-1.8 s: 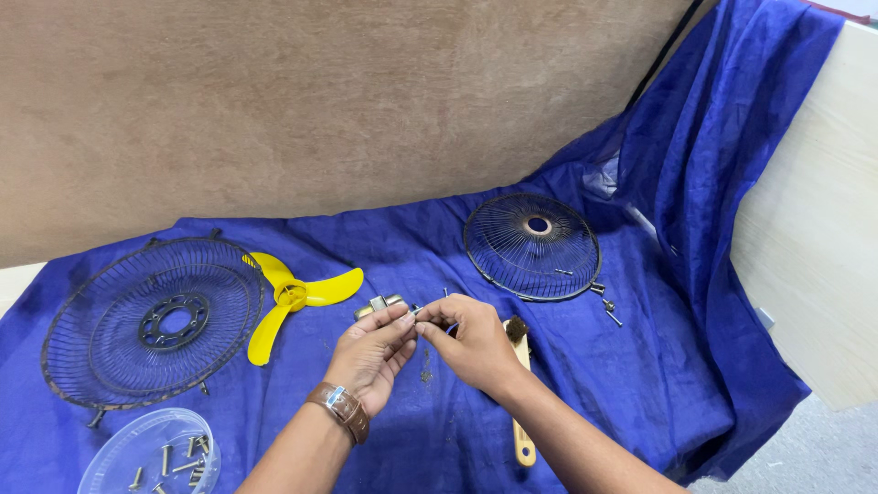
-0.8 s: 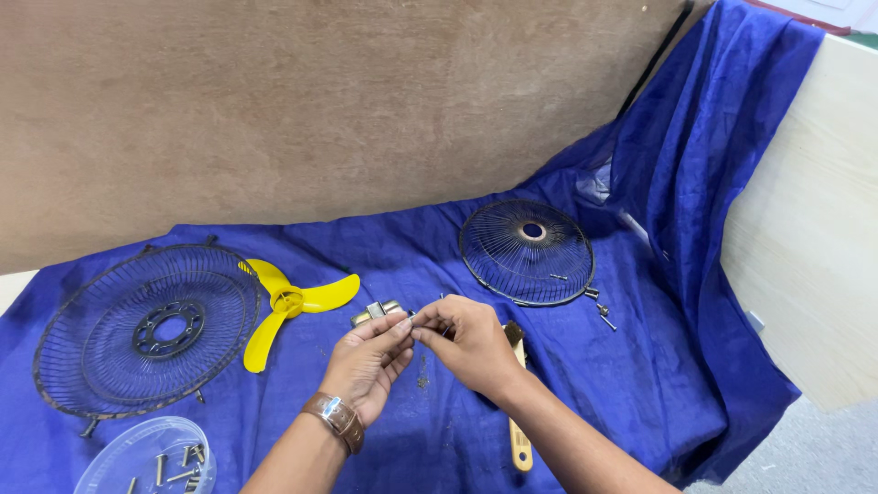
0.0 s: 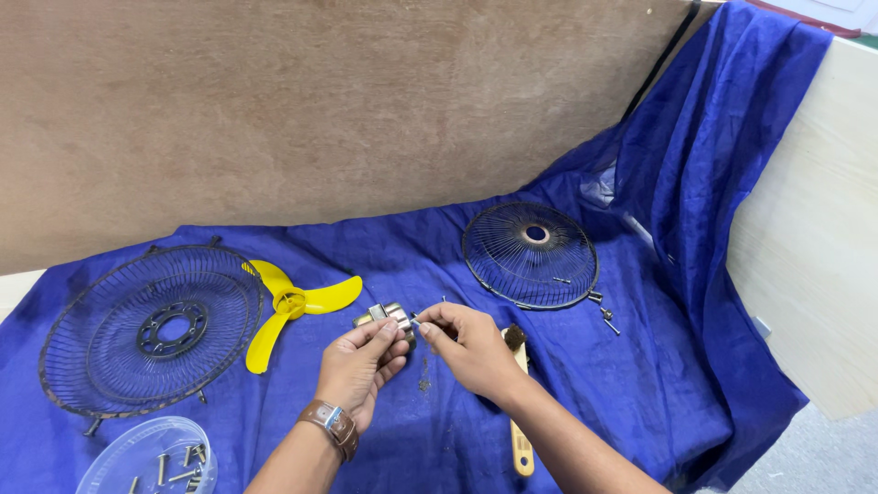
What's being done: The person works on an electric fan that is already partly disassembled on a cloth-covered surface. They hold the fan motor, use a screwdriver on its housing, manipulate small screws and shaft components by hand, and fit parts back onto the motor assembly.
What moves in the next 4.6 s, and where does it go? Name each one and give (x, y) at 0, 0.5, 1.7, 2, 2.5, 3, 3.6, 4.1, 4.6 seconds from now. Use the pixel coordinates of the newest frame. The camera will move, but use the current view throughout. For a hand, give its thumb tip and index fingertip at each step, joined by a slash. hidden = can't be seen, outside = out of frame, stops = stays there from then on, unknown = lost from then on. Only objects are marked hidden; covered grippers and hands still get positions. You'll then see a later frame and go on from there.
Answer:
small silver screw: (414, 322) (415, 325) (414, 342) (413, 341) (413, 338) (420, 346) (418, 338) (415, 342) (426, 350)
left hand: (391, 326)/(398, 323) (407, 329)/(409, 328) (397, 337)/(406, 343) (397, 335)/(407, 341) (399, 341)/(407, 336) (405, 348)/(411, 340) (403, 335)/(410, 343) (402, 343)/(408, 339) (414, 348)/(418, 343)
right hand: (423, 330)/(417, 326) (420, 336)/(415, 332) (417, 351)/(409, 336) (417, 350)/(409, 336) (417, 344)/(418, 334) (421, 331)/(417, 336) (422, 344)/(421, 331) (420, 349)/(419, 343) (433, 338)/(424, 335)

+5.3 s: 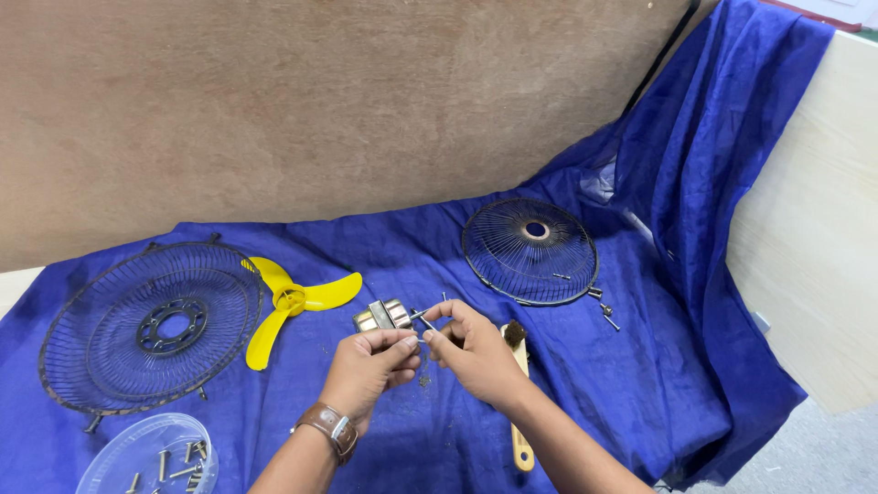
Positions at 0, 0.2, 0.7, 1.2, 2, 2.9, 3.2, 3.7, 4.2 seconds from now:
small silver screw: (421, 340) (419, 341) (418, 345) (416, 344) (421, 344) (429, 338) (432, 336) (436, 337) (446, 331)
left hand: (409, 340)/(417, 340) (406, 338)/(414, 345) (406, 346)/(414, 339) (407, 346)/(412, 339) (409, 346)/(415, 340) (418, 341)/(424, 336) (421, 341)/(425, 335) (429, 350)/(430, 340) (421, 338)/(422, 339)
right hand: (427, 337)/(426, 322) (425, 347)/(426, 335) (427, 350)/(419, 344) (427, 349)/(420, 345) (429, 338)/(423, 325) (436, 335)/(441, 323) (442, 326)/(444, 343) (439, 328)/(440, 336) (453, 311)/(452, 335)

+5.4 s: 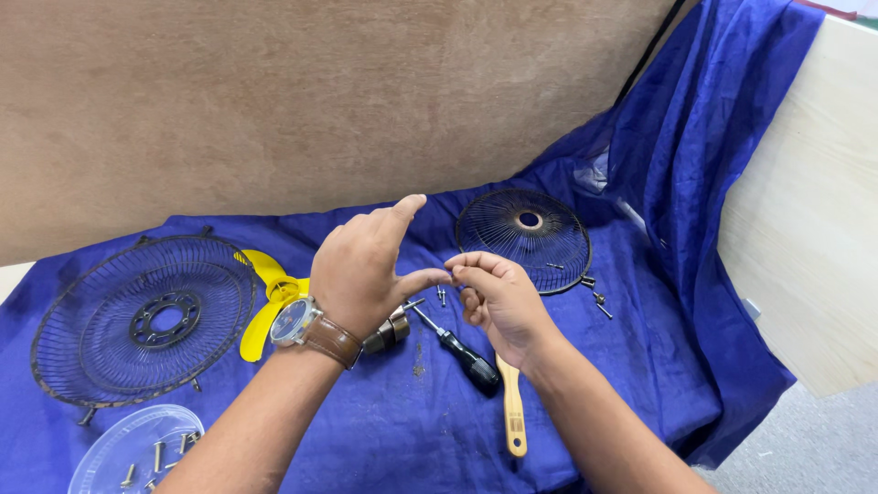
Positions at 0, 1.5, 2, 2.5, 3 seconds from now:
small silver screw: hidden (441, 380) (441, 380) (437, 381) (419, 310)
left hand: (448, 281)/(419, 194) (422, 312)/(403, 263) (418, 376)/(407, 382) (416, 382)/(409, 378) (411, 318)/(420, 325)
right hand: (459, 268)/(451, 268) (483, 304)/(477, 316) (469, 362)/(461, 340) (450, 386)/(446, 381) (426, 318)/(423, 319)

